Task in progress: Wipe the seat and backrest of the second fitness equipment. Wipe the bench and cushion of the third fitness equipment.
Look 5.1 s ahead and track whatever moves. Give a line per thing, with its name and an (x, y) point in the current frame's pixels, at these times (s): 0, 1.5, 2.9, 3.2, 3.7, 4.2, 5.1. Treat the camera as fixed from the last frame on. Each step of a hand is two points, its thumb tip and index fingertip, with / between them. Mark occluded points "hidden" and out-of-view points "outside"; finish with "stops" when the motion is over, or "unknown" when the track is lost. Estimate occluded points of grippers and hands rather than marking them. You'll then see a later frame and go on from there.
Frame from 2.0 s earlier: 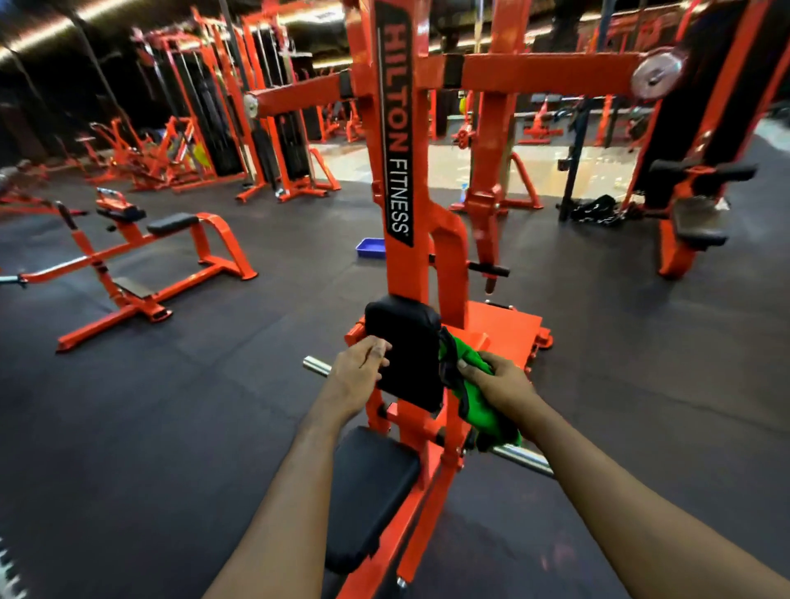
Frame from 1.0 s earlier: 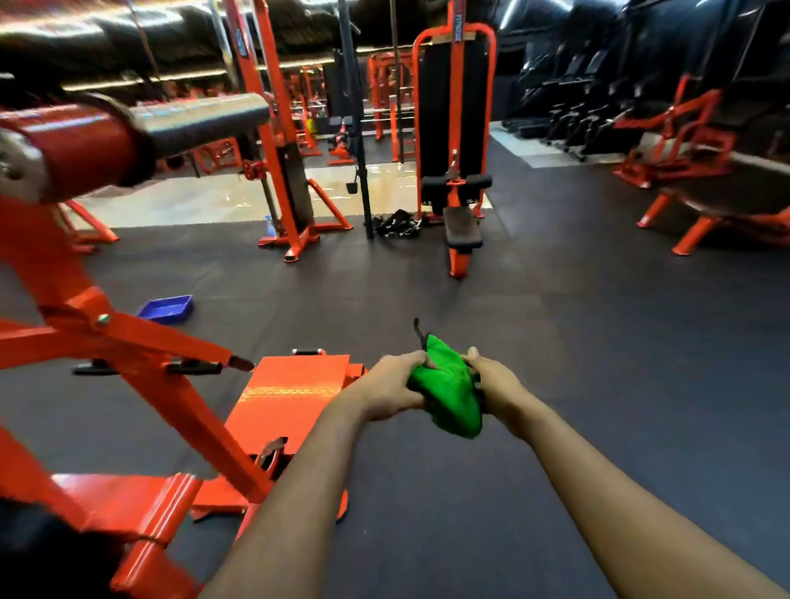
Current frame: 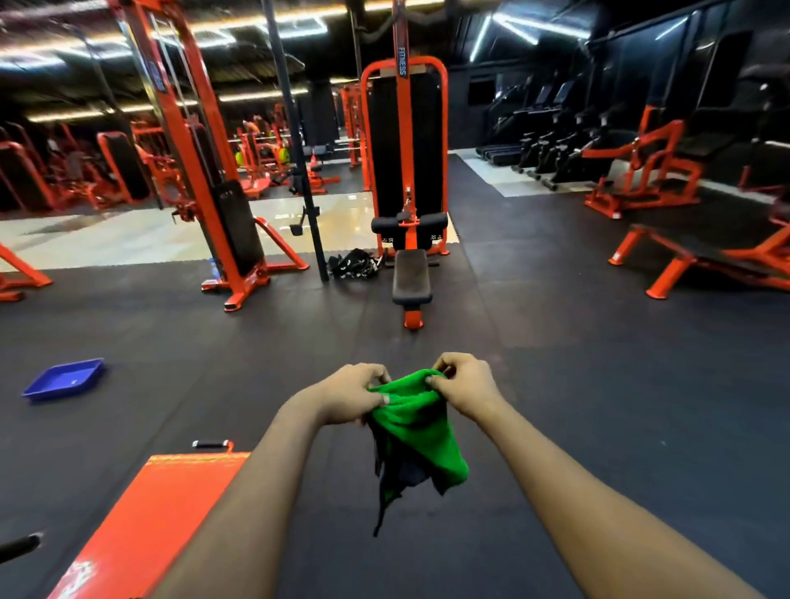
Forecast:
green and dark grey cleaning cloth: (413, 430) (433, 251) (428, 203) (428, 204) (421, 204) (431, 224) (424, 279)
left hand: (383, 398)/(387, 391) (410, 231)/(411, 229) (419, 183)/(421, 184) (419, 185)/(421, 185) (407, 192)/(410, 191) (406, 221)/(409, 221) (404, 279)/(404, 280)
right hand: (426, 383)/(439, 382) (463, 250)/(462, 250) (425, 195)/(427, 191) (428, 197)/(428, 192) (420, 198)/(420, 196) (425, 220)/(426, 218) (416, 274)/(409, 274)

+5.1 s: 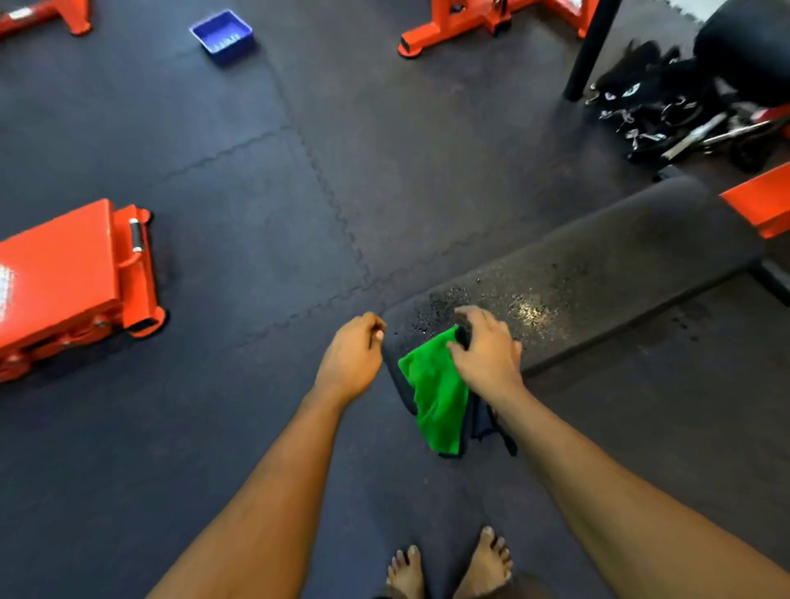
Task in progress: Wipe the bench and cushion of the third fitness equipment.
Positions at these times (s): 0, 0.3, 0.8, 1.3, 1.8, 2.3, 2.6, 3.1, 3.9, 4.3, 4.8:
green and dark grey cleaning cloth: (442, 389) (431, 385) (435, 409) (432, 394) (432, 386) (439, 380) (443, 325) (443, 307) (478, 344) (464, 334) (512, 336)
left hand: (375, 335)/(382, 333) (390, 306)/(396, 312) (382, 303)/(388, 305) (383, 305)/(388, 309) (387, 308)/(387, 320) (384, 305)/(389, 303) (380, 305)/(383, 298) (380, 308)/(389, 304) stops
right hand: (441, 353)/(443, 324) (420, 368)/(426, 335) (415, 382)/(434, 356) (415, 377)/(418, 348) (410, 369)/(420, 334) (429, 358)/(435, 324) (422, 310)/(431, 278) (412, 291)/(426, 265) (470, 330)/(468, 301) (458, 324)/(461, 297) (507, 330)/(518, 305)

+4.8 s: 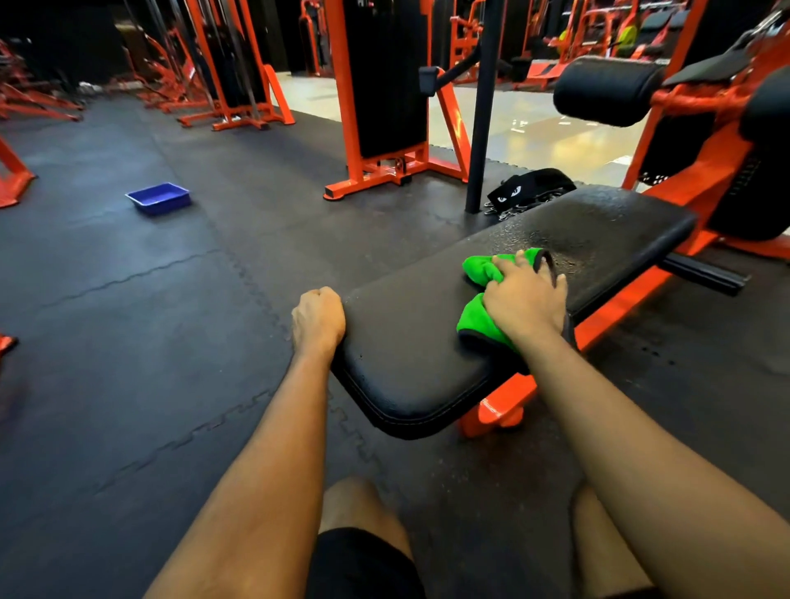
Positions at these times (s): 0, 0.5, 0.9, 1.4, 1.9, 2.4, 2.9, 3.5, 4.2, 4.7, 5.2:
green and dark grey cleaning cloth: (496, 305) (518, 298) (447, 335) (460, 316) (478, 253) (462, 267) (471, 284) (509, 292) (407, 337) (366, 327) (369, 341)
left hand: (318, 298)/(325, 307) (318, 291)/(322, 304) (319, 293)/(323, 305) (321, 292)/(332, 307) (321, 291)/(332, 310) (320, 293)/(329, 311) (321, 292)/(330, 312) (318, 284)/(321, 299) (477, 308)/(437, 292) (392, 311)/(390, 283) (385, 348)/(377, 311)
right hand: (488, 292)/(492, 265) (525, 276)/(529, 256) (446, 313)/(446, 279) (445, 302)/(432, 265) (470, 241)/(458, 226) (460, 253)/(441, 236) (458, 277)/(436, 253) (503, 284)/(487, 258) (533, 296)/(515, 285) (544, 302)/(524, 287) (546, 302)/(524, 289)

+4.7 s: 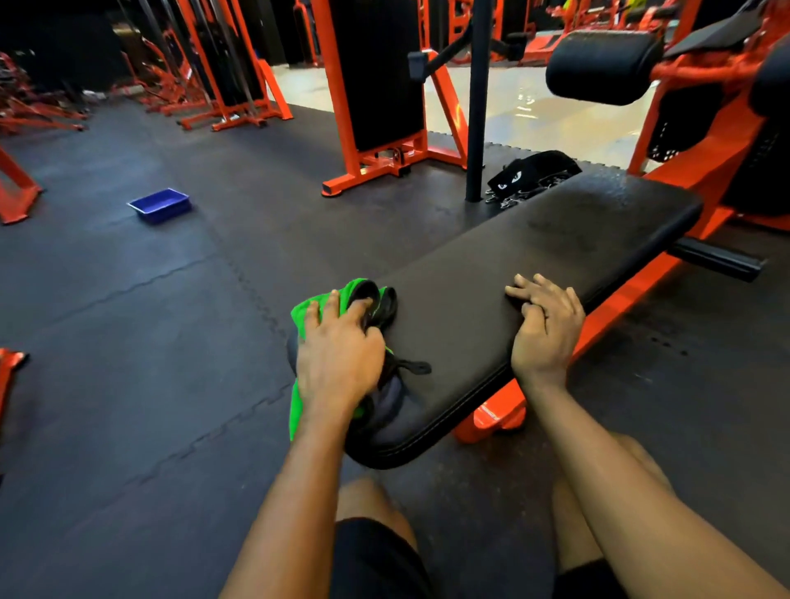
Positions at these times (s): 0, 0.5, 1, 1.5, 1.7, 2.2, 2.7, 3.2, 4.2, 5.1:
green and dark grey cleaning cloth: (339, 346) (337, 365) (325, 342) (337, 333) (335, 325) (325, 332) (367, 356) (406, 345) (414, 338) (523, 292)
left hand: (365, 328)/(365, 297) (352, 374)/(347, 331) (349, 317)/(341, 297) (366, 307)/(362, 283) (370, 307)/(365, 275) (339, 296)/(336, 290) (430, 336)/(422, 299) (306, 296)/(309, 309) (309, 308)/(313, 316) (306, 307)/(306, 316)
right hand: (530, 309)/(509, 293) (532, 309)/(509, 296) (532, 307)/(509, 293) (534, 309)/(509, 296) (534, 311)/(510, 297) (534, 313)/(512, 297) (533, 310)/(510, 296) (435, 275)/(440, 257) (383, 333)/(370, 316) (508, 268)/(496, 251)

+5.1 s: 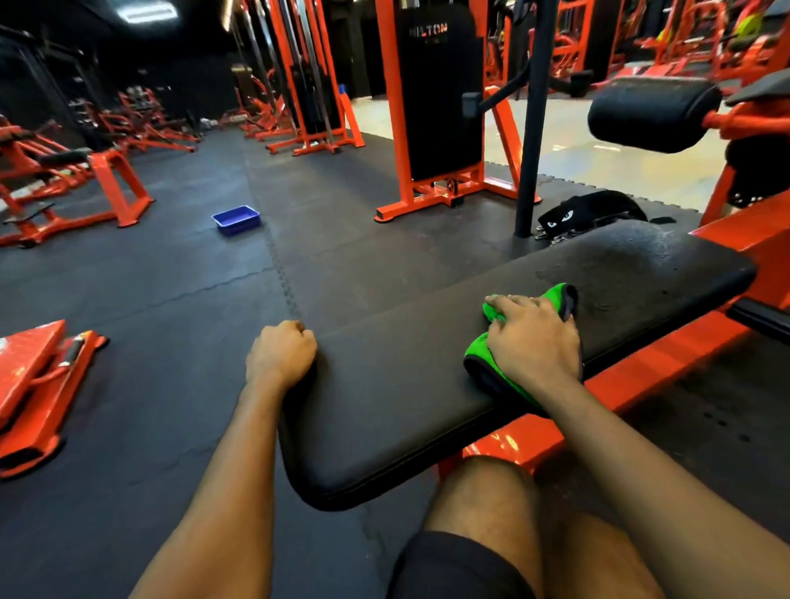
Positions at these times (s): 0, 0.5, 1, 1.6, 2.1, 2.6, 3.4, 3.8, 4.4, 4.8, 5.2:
green and dark grey cleaning cloth: (512, 348) (488, 353) (495, 285) (508, 290) (532, 275) (558, 259) (582, 290) (620, 310) (636, 297) (611, 302) (652, 270)
left hand: (297, 338)/(299, 345) (408, 293)/(408, 304) (430, 288)/(430, 309) (443, 284)/(439, 296) (454, 277)/(440, 283) (451, 278)/(438, 284) (493, 256)/(469, 271) (494, 257)/(469, 270) (494, 256)/(471, 269) (499, 250)/(477, 266) (514, 246)/(493, 265)
right hand: (497, 322)/(490, 303) (464, 326)/(451, 307) (472, 271)/(465, 268) (493, 275)/(480, 267) (519, 266)/(503, 264) (548, 248)/(542, 255) (569, 276)/(564, 263) (622, 291)/(622, 276) (629, 281)/(633, 268) (590, 290)/(588, 278) (624, 270)/(618, 259)

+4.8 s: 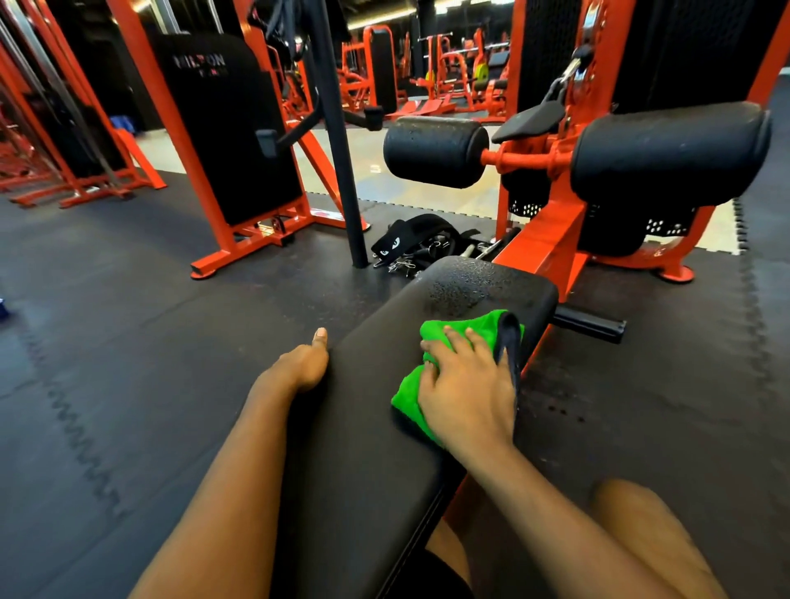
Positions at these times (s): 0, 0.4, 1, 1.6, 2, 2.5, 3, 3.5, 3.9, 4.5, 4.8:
green and dark grey cleaning cloth: (457, 368) (483, 318) (443, 302) (427, 281) (471, 268) (524, 308) (536, 321) (514, 280) (493, 269) (488, 303) (511, 344)
left hand: (325, 326)/(307, 345) (342, 315)/(326, 338) (340, 314)/(329, 341) (340, 315)/(329, 342) (340, 316)/(328, 340) (341, 316)/(328, 337) (378, 294)/(360, 313) (377, 295)/(359, 316) (376, 296)/(360, 317) (373, 293)/(363, 310) (416, 293)/(425, 270)
right hand: (433, 360)/(428, 342) (459, 324)/(450, 309) (416, 307)/(405, 296) (409, 274)/(404, 273) (458, 266)/(466, 260) (517, 284)/(520, 271) (544, 292)/(554, 273) (501, 261)/(494, 251) (477, 254)/(473, 249) (474, 300)/(453, 281) (520, 302)/(512, 281)

